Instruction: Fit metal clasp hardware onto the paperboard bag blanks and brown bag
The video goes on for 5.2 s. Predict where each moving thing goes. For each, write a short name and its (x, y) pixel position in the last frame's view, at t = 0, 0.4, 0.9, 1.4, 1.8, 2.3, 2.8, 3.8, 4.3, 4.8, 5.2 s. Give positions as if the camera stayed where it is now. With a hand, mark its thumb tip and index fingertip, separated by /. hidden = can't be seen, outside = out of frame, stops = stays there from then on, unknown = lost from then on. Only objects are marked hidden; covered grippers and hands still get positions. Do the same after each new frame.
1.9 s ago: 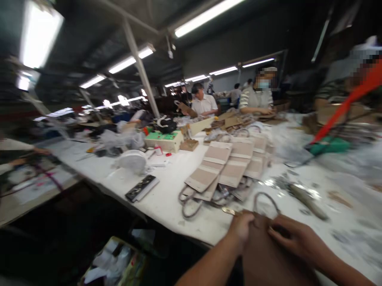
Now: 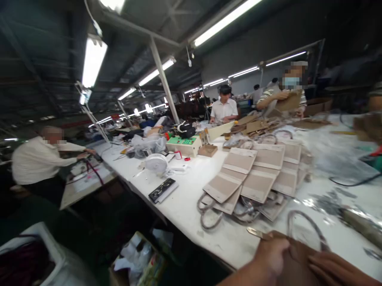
brown bag blank with handles: (301, 266) (293, 259) outside outside outside outside outside outside outside outside outside
gold twist-lock clasp: hidden hidden (317, 251) (327, 261) (318, 252) hidden hidden hidden hidden hidden hidden
small gold metal fitting: hidden hidden hidden hidden outside (292, 254) (289, 241) (287, 241) (289, 250) (283, 243) (278, 238)
left hand: (289, 247)/(289, 246) (286, 247)/(284, 244) (290, 228)/(292, 232) (290, 232)/(295, 239) (281, 230)/(286, 238) (275, 231)/(281, 232) (273, 230)/(282, 234) (274, 230)/(281, 237) (279, 235)/(279, 243) (278, 236)/(280, 245) (277, 234)/(282, 245)

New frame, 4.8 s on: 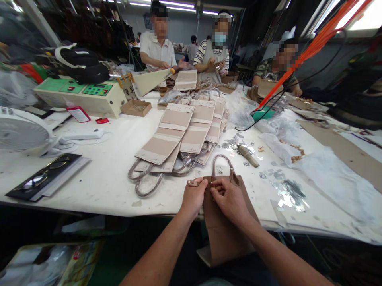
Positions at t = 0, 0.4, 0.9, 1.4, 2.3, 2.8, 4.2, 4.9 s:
brown bag blank with handles: (227, 226) (225, 223) (214, 200) (219, 206) (228, 219) (229, 215) (232, 224) (231, 222)
small gold metal fitting: (211, 184) (209, 182) (205, 179) hidden hidden hidden hidden hidden
small gold metal fitting: hidden hidden hidden hidden (228, 187) (240, 177) (242, 182) (240, 180)
left hand: (208, 180)/(209, 186) (208, 180)/(211, 185) (203, 173)/(202, 175) unknown
right hand: (213, 189)/(212, 187) (210, 187)/(208, 187) (227, 181)/(222, 175) (259, 146)/(261, 146) (233, 189)/(229, 189) (243, 174)/(240, 178) (245, 186)/(242, 185) (243, 183)/(238, 180)

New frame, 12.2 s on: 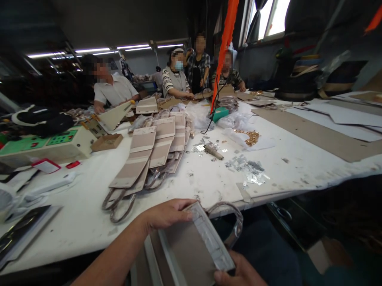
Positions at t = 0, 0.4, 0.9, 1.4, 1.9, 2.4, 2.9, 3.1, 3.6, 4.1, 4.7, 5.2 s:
brown bag blank with handles: (170, 256) (175, 245) (170, 242) (169, 236) (189, 236) (170, 231) (169, 234) (168, 235) (168, 237) stops
left hand: (196, 218)/(203, 205) (204, 199)/(205, 182) (201, 197)/(204, 196) (204, 210)/(203, 196) (217, 214)/(212, 197) (202, 209)/(204, 195) (201, 211)/(203, 195) (202, 211)/(202, 195) (205, 213)/(203, 196) (206, 213)/(204, 196) (209, 218)/(203, 197) (211, 219)/(203, 195)
right hand: (218, 276)/(211, 275) (220, 248)/(219, 256) (216, 248)/(215, 254) (231, 234)/(229, 232) (224, 213)/(217, 199) (212, 201)/(205, 192) (212, 192)/(207, 187) (213, 164)/(211, 160) (217, 163)/(218, 164) (212, 214)/(210, 210) (212, 213)/(210, 212) (214, 203)/(213, 203)

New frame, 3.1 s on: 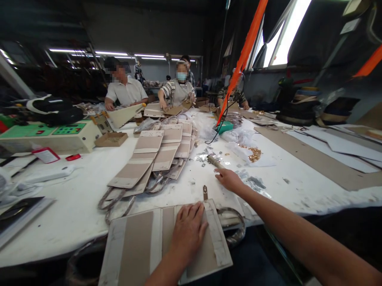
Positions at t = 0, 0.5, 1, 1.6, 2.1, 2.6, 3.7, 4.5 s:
left hand: (203, 223)/(204, 206) (207, 225)/(206, 207) (209, 226)/(207, 207) (211, 231)/(206, 208) (213, 233)/(206, 205) (213, 235)/(206, 206) (213, 237)/(205, 208) (213, 234)/(205, 207)
right hand: (218, 176)/(215, 171) (220, 175)/(221, 175) (215, 227)/(213, 223) (215, 226)/(212, 225) (217, 216)/(215, 215) (236, 186)/(235, 187) (208, 207)/(207, 209) (207, 208)/(204, 210)

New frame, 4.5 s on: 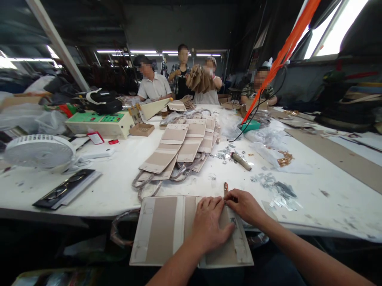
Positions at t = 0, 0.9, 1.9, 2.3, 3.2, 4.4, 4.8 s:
tape-wrapped hand tool: (241, 160) (241, 160) (242, 160) (243, 160) (243, 188) (231, 186) (232, 186)
left hand: (235, 226)/(227, 200) (228, 204)/(229, 204) (227, 201)/(230, 200) (227, 201)/(230, 201) (228, 203)/(229, 201) (225, 197)/(219, 198) (225, 197)/(220, 198)
right hand: (229, 201)/(225, 202) (235, 206)/(225, 193) (243, 167)/(243, 162) (242, 158)/(240, 160) (242, 175)/(245, 187) (223, 175)/(227, 183) (223, 176)/(230, 188)

